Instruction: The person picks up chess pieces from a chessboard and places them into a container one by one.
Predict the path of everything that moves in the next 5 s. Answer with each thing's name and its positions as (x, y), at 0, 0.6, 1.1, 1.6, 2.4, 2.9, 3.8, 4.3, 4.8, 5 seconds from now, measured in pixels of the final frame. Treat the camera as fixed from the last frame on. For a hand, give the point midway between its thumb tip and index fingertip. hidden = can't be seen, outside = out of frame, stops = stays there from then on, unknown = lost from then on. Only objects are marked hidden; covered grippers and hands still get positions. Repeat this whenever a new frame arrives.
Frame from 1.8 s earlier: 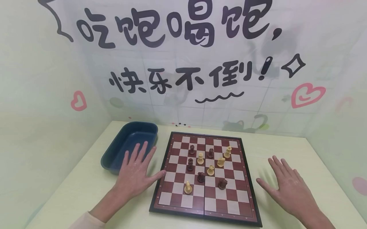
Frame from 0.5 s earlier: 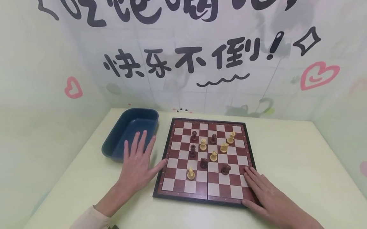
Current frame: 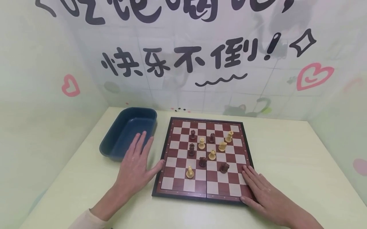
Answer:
cream chess piece: (190, 172) (190, 172) (190, 172) (190, 172) (190, 174) (191, 174) (191, 175) (187, 171) (181, 166) (179, 165)
left hand: (153, 148) (165, 158) (182, 168) (185, 170) (188, 174) (189, 175) (188, 175) (184, 171) (178, 166) (176, 165)

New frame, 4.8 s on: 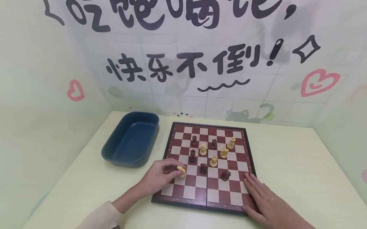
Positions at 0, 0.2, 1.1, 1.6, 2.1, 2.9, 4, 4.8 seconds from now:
cream chess piece: (182, 171) (180, 170) (162, 154) (153, 146) (146, 141) (133, 134) hidden hidden
left hand: (179, 171) (177, 169) (159, 154) (150, 146) (143, 141) (130, 133) (136, 135) (146, 137)

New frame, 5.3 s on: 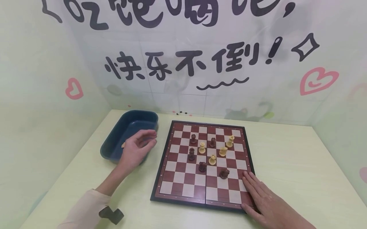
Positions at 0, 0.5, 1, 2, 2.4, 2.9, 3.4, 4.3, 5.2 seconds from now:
left hand: (151, 137) (161, 140) (170, 144) (186, 152) (188, 153) (189, 152) (189, 151) stops

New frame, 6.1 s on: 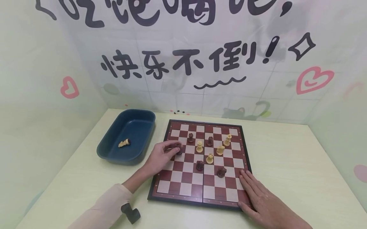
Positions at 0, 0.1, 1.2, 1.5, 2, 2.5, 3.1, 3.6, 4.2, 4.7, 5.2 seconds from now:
tall dark brown chess piece: (179, 149) (177, 148) (168, 140) (165, 138) (160, 135) (152, 133) (145, 132) (139, 132) (131, 157) stops
left hand: (175, 146) (174, 145) (163, 137) (162, 135) (156, 131) (148, 130) (139, 128) (133, 129) (128, 127) (135, 129) (144, 129)

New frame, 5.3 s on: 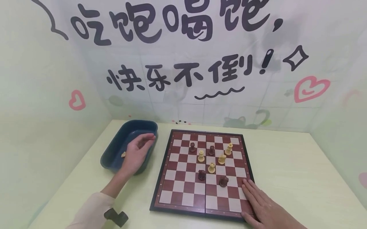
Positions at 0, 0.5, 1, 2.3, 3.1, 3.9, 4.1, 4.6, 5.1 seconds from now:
short dark brown chess piece: (202, 176) (202, 176) (202, 176) (202, 176) (202, 175) (202, 175) (202, 174) (199, 170) (197, 168)
left hand: (149, 138) (160, 141) (168, 147) (196, 170) (199, 172) (200, 172) (199, 170) (196, 166) (195, 165)

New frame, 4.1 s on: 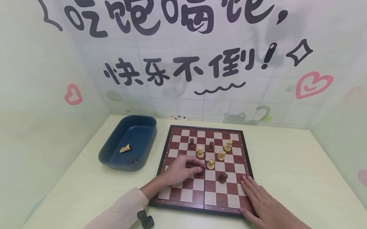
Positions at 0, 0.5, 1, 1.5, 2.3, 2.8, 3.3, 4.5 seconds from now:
short dark brown chess piece: (201, 170) (198, 166) (196, 165) (192, 163) (184, 156) (177, 153) (173, 151) (158, 145)
left hand: (198, 167) (196, 163) (194, 162) (189, 159) (181, 154) (174, 150) (169, 148) (155, 142)

